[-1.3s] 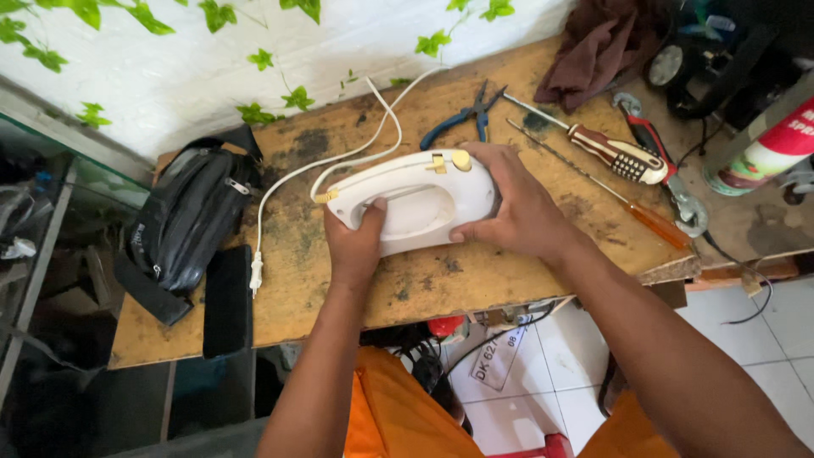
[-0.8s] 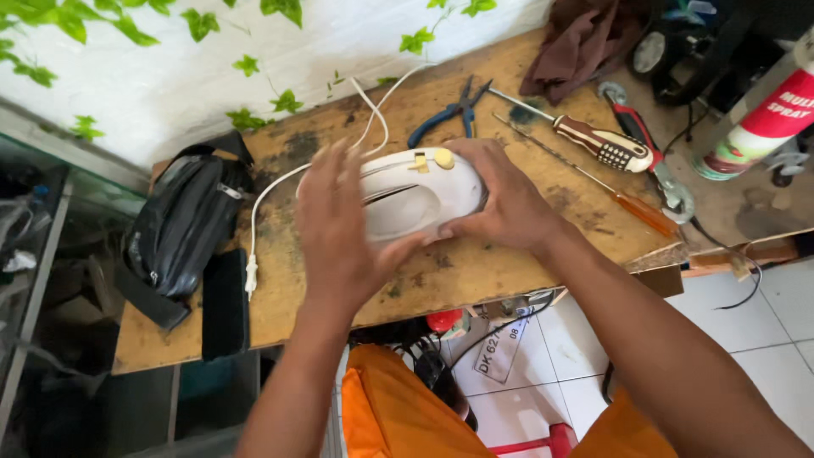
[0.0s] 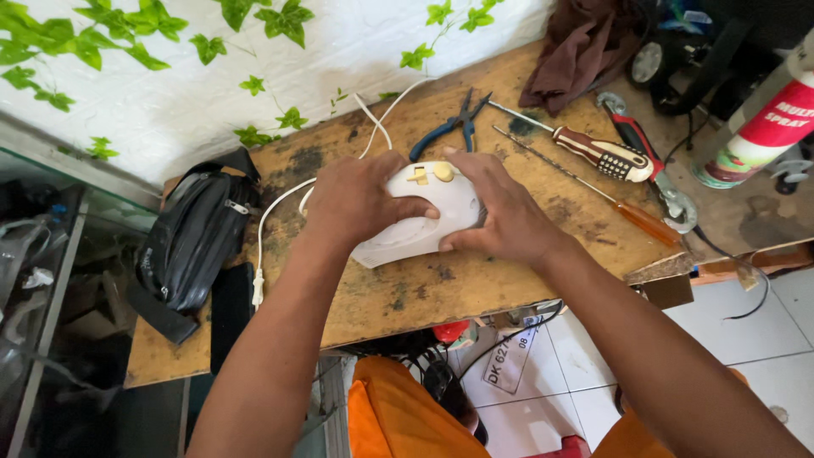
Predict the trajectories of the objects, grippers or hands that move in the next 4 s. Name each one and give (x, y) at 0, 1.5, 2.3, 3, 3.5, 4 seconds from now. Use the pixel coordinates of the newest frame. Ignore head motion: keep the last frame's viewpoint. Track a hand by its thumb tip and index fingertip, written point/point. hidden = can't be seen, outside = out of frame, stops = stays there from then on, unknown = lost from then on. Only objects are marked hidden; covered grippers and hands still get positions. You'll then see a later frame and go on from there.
white electric hand mixer: (413, 204) (422, 209) (408, 213) (394, 208) (410, 205) (402, 199)
left hand: (436, 209)/(407, 175) (432, 209)/(407, 174) (435, 212)/(411, 175) (365, 254)/(297, 200) (388, 202)/(353, 174) (385, 193)/(355, 176)
right hand: (440, 252)/(446, 154) (454, 258)/(455, 157) (437, 260)/(441, 155) (437, 248)/(436, 157) (435, 245)/(438, 154) (429, 235)/(437, 149)

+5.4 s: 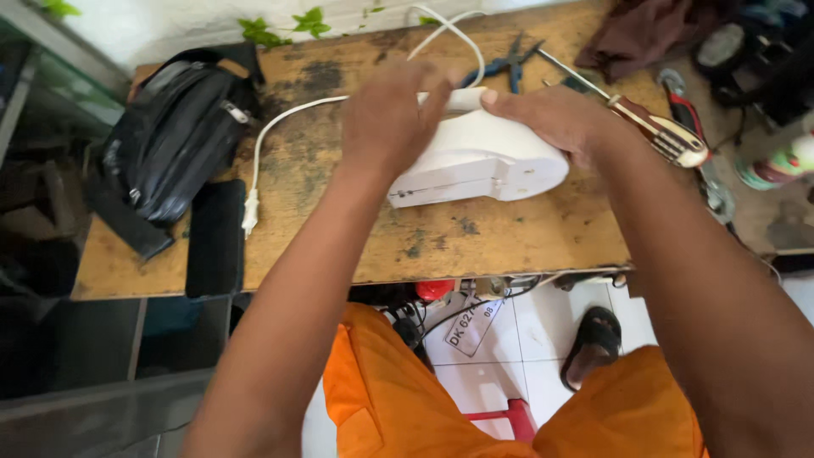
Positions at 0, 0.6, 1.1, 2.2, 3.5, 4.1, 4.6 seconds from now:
white electric hand mixer: (468, 163) (482, 159) (476, 161) (497, 145) (511, 158) (511, 153) (514, 149)
white mixer casing half: (466, 142) (480, 134) (466, 127) (496, 101) (503, 121) (500, 114) (497, 114)
left hand: (453, 85)/(433, 84) (493, 182)/(465, 111) (496, 157)/(463, 96) (526, 154)/(494, 117) (526, 169)/(526, 89) (529, 129)/(524, 103) (524, 123)/(518, 107)
right hand: (484, 97)/(495, 131) (570, 98)/(542, 122) (528, 132)/(533, 101) (533, 124)/(565, 70) (534, 149)/(561, 87) (529, 137)/(557, 85) (550, 138)/(561, 86)

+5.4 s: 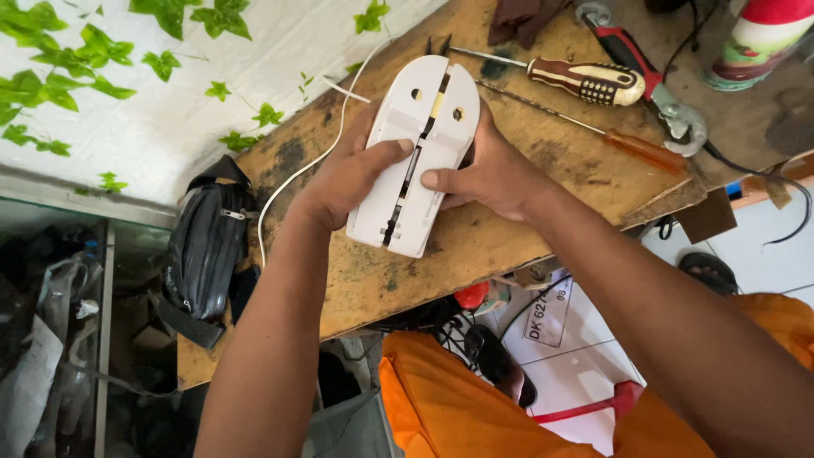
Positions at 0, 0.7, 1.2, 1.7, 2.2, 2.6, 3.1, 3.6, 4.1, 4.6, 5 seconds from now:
white electric hand mixer: (425, 163) (409, 169) (410, 197) (413, 205) (400, 203) (390, 198) (399, 205) (409, 208) (412, 210) (399, 202) (402, 196)
white mixer casing half: (394, 145) (388, 147) (385, 169) (399, 178) (379, 176) (374, 169) (381, 177) (392, 180) (382, 176) (332, 165) (316, 160)
left hand: (417, 142)/(401, 99) (421, 185)/(381, 98) (403, 211)/(380, 119) (404, 223)/(389, 115) (403, 215)/(387, 127) (403, 212)/(402, 128) (409, 227)/(388, 130) (414, 221)/(386, 123) (408, 220)/(375, 121) (358, 191)/(340, 116) (337, 184)/(319, 114)
right hand: (420, 179)/(459, 86) (406, 191)/(431, 140) (444, 190)/(454, 151) (466, 174)/(453, 136) (449, 177)/(449, 124) (451, 171)/(451, 119) (456, 171)/(452, 122) (460, 167)/(458, 126) (451, 170)/(458, 127) (455, 170)/(457, 131) (463, 170)/(468, 125)

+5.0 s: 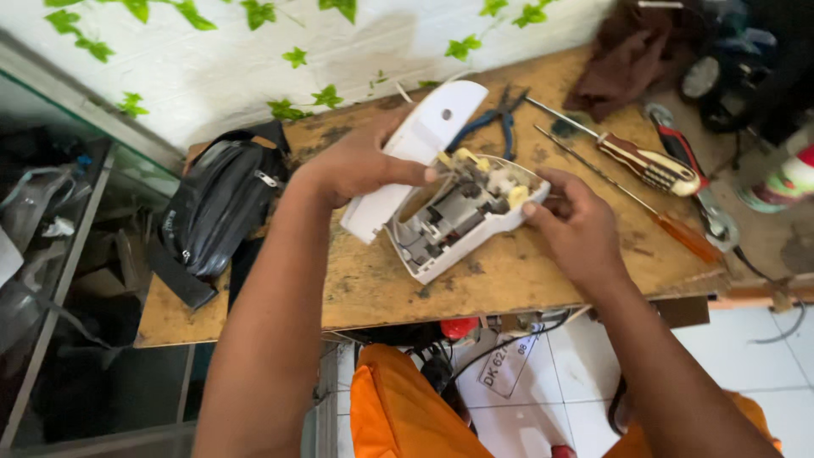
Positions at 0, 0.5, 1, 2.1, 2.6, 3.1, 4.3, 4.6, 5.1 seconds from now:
white electric hand mixer: (466, 214) (462, 216) (463, 212) (466, 226) (463, 227) (462, 226) (460, 223) (456, 224) (449, 232)
white mixer casing half: (412, 155) (412, 151) (411, 146) (446, 156) (427, 174) (413, 184) (408, 182) (396, 180) (400, 194)
left hand: (434, 183)/(424, 115) (440, 184)/(422, 108) (432, 179)/(408, 105) (424, 201)/(443, 110) (409, 221)/(418, 129) (391, 231)/(410, 147) (394, 236)/(380, 146) (367, 231)/(321, 168) (328, 190)/(322, 189)
right hand: (527, 207)/(541, 170) (532, 208)/(544, 171) (531, 212)/(547, 174) (533, 253)/(525, 248) (525, 207)/(513, 179) (510, 214)/(501, 183) (527, 208)/(511, 188) (521, 214)/(506, 180) (486, 194)/(485, 141)

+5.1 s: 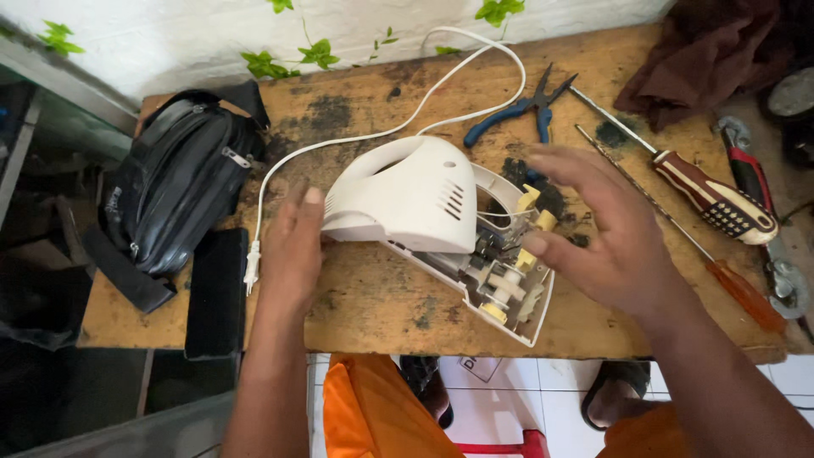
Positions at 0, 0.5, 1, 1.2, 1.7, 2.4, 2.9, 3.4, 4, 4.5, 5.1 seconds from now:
white electric hand mixer: (473, 254) (473, 254) (473, 254) (457, 253) (465, 251) (471, 263) (471, 252) (468, 228) (468, 219) (459, 227) (472, 248)
white mixer casing half: (404, 198) (399, 194) (455, 204) (465, 223) (468, 224) (476, 224) (481, 227) (461, 247) (478, 237) (476, 232) (474, 231)
left hand: (316, 194)/(309, 181) (331, 194)/(308, 168) (363, 184)/(360, 148) (380, 197)/(376, 158) (383, 206)/(379, 162) (386, 217)/(371, 179) (388, 218)/(383, 181) (364, 211)/(356, 178) (372, 208)/(359, 181) (374, 222)/(357, 195) (383, 267)/(368, 209)
right hand: (524, 234)/(528, 159) (445, 267)/(443, 174) (502, 316)/(525, 215) (510, 345)/(539, 249) (514, 340)/(541, 258) (545, 321)/(564, 235) (535, 339)/(569, 249) (507, 344)/(551, 289) (525, 332)/(576, 266) (536, 323)/(569, 241) (556, 310)/(569, 237)

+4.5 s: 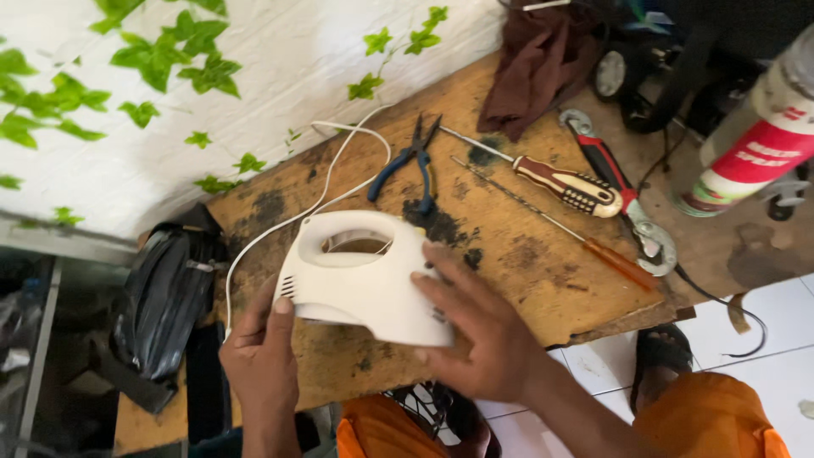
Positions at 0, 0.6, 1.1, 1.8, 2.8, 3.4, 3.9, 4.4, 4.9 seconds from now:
white electric hand mixer: (364, 280) (351, 314) (344, 317) (334, 322) (336, 329) (336, 337) (336, 336) (324, 341) (346, 334)
white mixer casing half: (361, 285) (359, 288) (352, 283) (345, 287) (345, 293) (344, 298) (345, 297) (337, 302) (360, 297)
left hand: (283, 300)/(273, 279) (299, 335)/(285, 289) (310, 328)/(301, 293) (306, 336)/(289, 297) (321, 342)/(270, 308) (317, 341)/(270, 305) (292, 347)/(270, 304) (273, 337)/(265, 299) (299, 283)/(294, 242)
right hand: (423, 350)/(419, 274) (435, 335)/(421, 271) (422, 332)/(415, 277) (428, 338)/(415, 287) (440, 325)/(424, 280) (431, 317)/(420, 276) (449, 313)/(430, 273) (426, 316)/(422, 283) (404, 348)/(409, 296)

